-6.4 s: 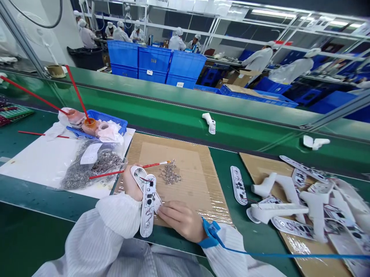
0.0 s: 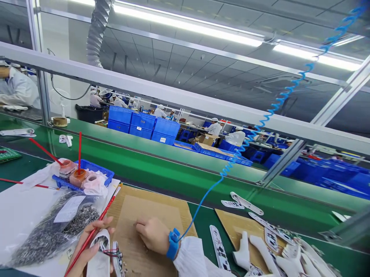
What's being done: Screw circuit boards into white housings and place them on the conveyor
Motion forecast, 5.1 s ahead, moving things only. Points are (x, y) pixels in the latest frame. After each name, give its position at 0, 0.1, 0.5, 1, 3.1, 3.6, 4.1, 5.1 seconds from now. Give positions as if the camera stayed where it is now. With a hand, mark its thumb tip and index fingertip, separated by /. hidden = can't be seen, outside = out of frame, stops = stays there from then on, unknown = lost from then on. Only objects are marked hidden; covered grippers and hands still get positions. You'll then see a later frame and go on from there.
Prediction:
red-handled brush: hidden (91, 230) (78, 229) (81, 231) (85, 191) (63, 196) (39, 202) (86, 156)
white housing with wired circuit board: hidden (103, 257) (112, 235) (115, 237) (107, 209) (164, 168) (211, 173) (211, 173)
right hand: (139, 230)/(138, 235) (139, 226)/(135, 231) (129, 252)/(122, 261) (129, 267)/outside unknown

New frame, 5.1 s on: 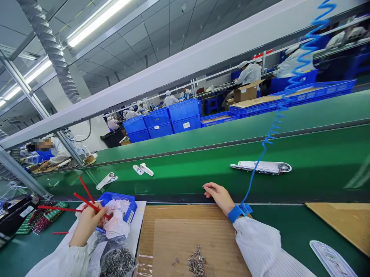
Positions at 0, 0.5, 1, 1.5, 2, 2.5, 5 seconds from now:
red-handled brush: (88, 203) (75, 209) (71, 216) (76, 206) (77, 208) (70, 207) (52, 260)
white housing with wired circuit board: (143, 169) (143, 169) (162, 168) (173, 171) (194, 194) (208, 194) outside
left hand: (109, 204)/(101, 216) (105, 207)/(101, 218) (95, 212)/(96, 217) (105, 212)/(104, 219) (104, 210)/(104, 217) (100, 210)/(101, 216) (60, 252)/(59, 253)
right hand: (203, 184)/(203, 188) (195, 186)/(197, 190) (160, 171)/(161, 169) (169, 161)/(169, 162) (170, 175)/(171, 173) (194, 196)/(197, 194) outside

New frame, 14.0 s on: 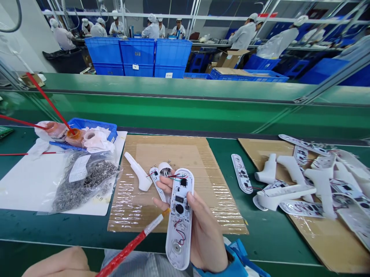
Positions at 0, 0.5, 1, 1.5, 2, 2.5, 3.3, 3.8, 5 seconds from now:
red-handled brush: hidden hidden hidden (107, 202) (97, 203) (89, 203) (105, 186) (101, 189) (91, 203)
white housing with wired circuit board: (178, 214) (179, 218) (158, 237) (145, 241) (133, 241) (122, 241) (133, 217) (132, 218) (189, 111)
white housing with wired circuit board: (146, 176) (146, 176) (146, 176) (146, 176) (146, 176) (146, 176) (146, 176) (146, 176) (153, 186)
right hand: (189, 186)/(175, 174) (185, 185)/(168, 179) (159, 200)/(142, 215) (149, 203)/(129, 207) (184, 174)/(186, 179) (186, 177)/(185, 181) (162, 254)/(151, 253) (147, 248)/(153, 240) (163, 195)/(170, 190)

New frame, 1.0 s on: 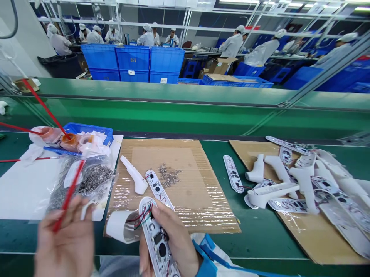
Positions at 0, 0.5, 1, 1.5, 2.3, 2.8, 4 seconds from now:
red-handled brush: hidden (102, 204) (93, 205) (84, 206) (101, 189) (97, 192) (87, 206)
white housing with wired circuit board: (151, 235) (139, 237) (128, 238) (117, 239) (128, 217) (128, 219) (180, 115)
right hand: (153, 200)/(137, 216) (143, 204)/(124, 209) (179, 176)/(180, 180) (180, 178)/(179, 182) (156, 252)/(146, 253) (142, 249)/(148, 241) (159, 197)/(165, 191)

